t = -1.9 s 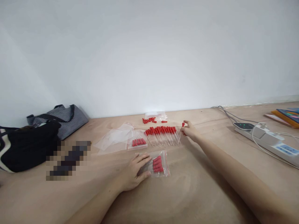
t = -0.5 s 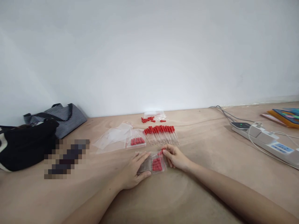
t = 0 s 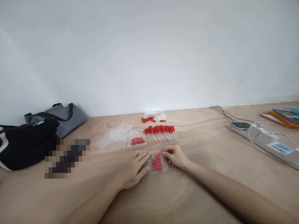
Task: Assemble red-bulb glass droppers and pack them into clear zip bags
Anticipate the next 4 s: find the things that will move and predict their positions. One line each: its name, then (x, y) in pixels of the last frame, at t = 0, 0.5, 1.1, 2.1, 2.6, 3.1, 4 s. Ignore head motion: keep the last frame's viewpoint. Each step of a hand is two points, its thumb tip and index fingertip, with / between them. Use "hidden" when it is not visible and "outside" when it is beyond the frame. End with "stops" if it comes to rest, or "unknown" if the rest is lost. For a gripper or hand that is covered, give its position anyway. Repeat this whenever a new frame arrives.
clear zip bag: (152, 162) (152, 162) (150, 162) (148, 157) (148, 156) (148, 154) (147, 157)
left hand: (149, 168)/(153, 154) (150, 169)/(153, 154) (144, 166)/(150, 158) (146, 173)/(146, 172) (147, 168)/(149, 169) (148, 166)/(151, 167) (142, 171)/(131, 173)
right hand: (161, 153)/(162, 154) (162, 152)/(160, 153) (168, 164)/(161, 161) (163, 159)/(165, 162) (160, 161)/(164, 162) (155, 163)/(160, 164) (161, 158)/(159, 160)

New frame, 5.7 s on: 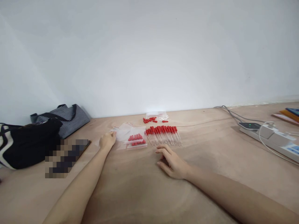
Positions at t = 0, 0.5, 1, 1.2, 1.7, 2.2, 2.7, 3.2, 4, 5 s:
clear zip bag: (114, 134) (143, 164) (143, 164) (143, 164) (143, 163) (143, 162) (147, 162) (147, 162) (149, 162) (153, 163)
red-bulb glass dropper: hidden hidden hidden hidden hidden hidden (179, 135) (178, 135) (163, 157) (158, 166)
left hand: (116, 132)/(116, 134) (153, 173)/(155, 164) (157, 175)/(154, 151) (157, 175)/(155, 151) (157, 175)/(154, 150) (154, 170)/(154, 149) (155, 169)/(155, 153) (156, 170)/(156, 154) (157, 169)/(157, 153) (153, 177)/(157, 161)
right hand: (161, 164)/(155, 155) (163, 161)/(159, 159) (162, 163)/(159, 161) (161, 168)/(157, 165) (166, 179)/(155, 160) (165, 187)/(151, 156) (173, 132)/(175, 130) (172, 129)/(173, 127) (167, 153)/(168, 152) (174, 141)/(173, 142)

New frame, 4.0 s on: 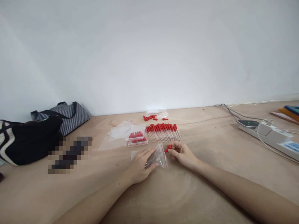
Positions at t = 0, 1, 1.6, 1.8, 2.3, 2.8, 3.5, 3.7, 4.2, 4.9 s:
red-bulb glass dropper: (163, 154) (158, 162) (158, 162) (158, 162) (158, 162) (158, 162) (158, 162) (158, 162) hidden hidden
red-bulb glass dropper: hidden (177, 133) (178, 132) (180, 132) (174, 147) (172, 146) (160, 157) (157, 159) hidden hidden
left hand: (157, 165)/(157, 150) (153, 172)/(157, 157) (153, 170)/(157, 158) (153, 170)/(157, 158) (152, 170)/(156, 155) (152, 171)/(154, 152) (152, 171)/(156, 152) (152, 171)/(155, 152) (152, 171)/(155, 153) (152, 171)/(156, 159)
right hand: (167, 150)/(167, 148) (174, 138)/(173, 139) (175, 126)/(177, 126) (178, 121)/(178, 124) (181, 136)/(181, 135) (177, 138)/(179, 137) (163, 161)/(165, 159) (166, 165)/(164, 159) (166, 158)/(166, 152) (174, 129)/(175, 129)

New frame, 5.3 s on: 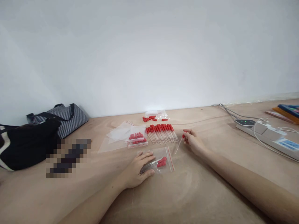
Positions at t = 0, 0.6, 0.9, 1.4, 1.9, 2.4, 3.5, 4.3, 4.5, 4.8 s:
red-bulb glass dropper: (180, 144) (164, 152) (157, 158) (155, 159) (155, 159) (155, 159) hidden hidden hidden hidden
red-bulb glass dropper: hidden hidden (176, 134) (176, 134) (175, 139) (175, 145) (159, 155) (154, 156) hidden hidden
left hand: (154, 171)/(156, 158) (153, 171)/(155, 152) (153, 171)/(155, 152) (153, 171)/(155, 152) (153, 172)/(154, 153) (153, 171)/(154, 151) (153, 171)/(154, 152) (153, 171)/(155, 152) stops
right hand: (183, 133)/(184, 131) (169, 147)/(173, 146) (165, 155)/(163, 157) (171, 127)/(173, 127) unknown

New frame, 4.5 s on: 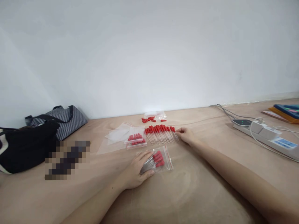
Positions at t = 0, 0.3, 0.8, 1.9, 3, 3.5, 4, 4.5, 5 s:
red-bulb glass dropper: (176, 134) (175, 134) (178, 139) (168, 159) (158, 164) hidden hidden hidden hidden
left hand: (153, 171)/(155, 153) (153, 172)/(154, 154) (153, 172)/(154, 153) (152, 171)/(153, 152) (152, 170)/(153, 152) (153, 172)/(153, 153) (153, 174)/(154, 153) (152, 175)/(155, 156) (150, 176)/(156, 168)
right hand: (174, 134)/(174, 135) (171, 129)/(175, 129) (177, 127)/(178, 128) (173, 150)/(175, 152) (166, 165)/(163, 163) (163, 169)/(165, 165) (160, 170)/(164, 168) (165, 164)/(167, 163) (167, 163)/(162, 159)

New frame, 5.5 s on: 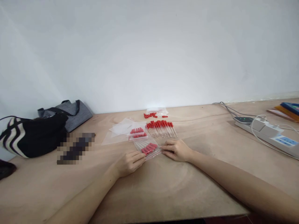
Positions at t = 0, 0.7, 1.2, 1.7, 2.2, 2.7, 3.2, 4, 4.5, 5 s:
clear zip bag: (147, 147) (147, 144) (148, 144) (148, 145) (147, 145) (144, 146) (146, 147) (133, 127) (135, 129) (135, 129)
clear zip bag: (121, 127) (121, 127) (121, 127) (121, 127) (121, 127) (121, 127) (121, 127) (123, 124) (124, 123) (121, 121)
left hand: (144, 161)/(148, 162) (149, 153)/(150, 156) (149, 152)/(151, 154) (148, 153)/(150, 155) (149, 153)/(152, 154) (142, 153)/(142, 155) (142, 158)/(136, 161) (132, 128)/(129, 121) (130, 123)/(127, 124) (120, 123)/(119, 122)
right hand: (164, 153)/(160, 150) (160, 147)/(161, 148) (159, 147)/(161, 149) (156, 149)/(159, 150) (153, 152)/(156, 153) (159, 152)/(158, 149) (155, 152)/(155, 153) (164, 152)/(163, 150) stops

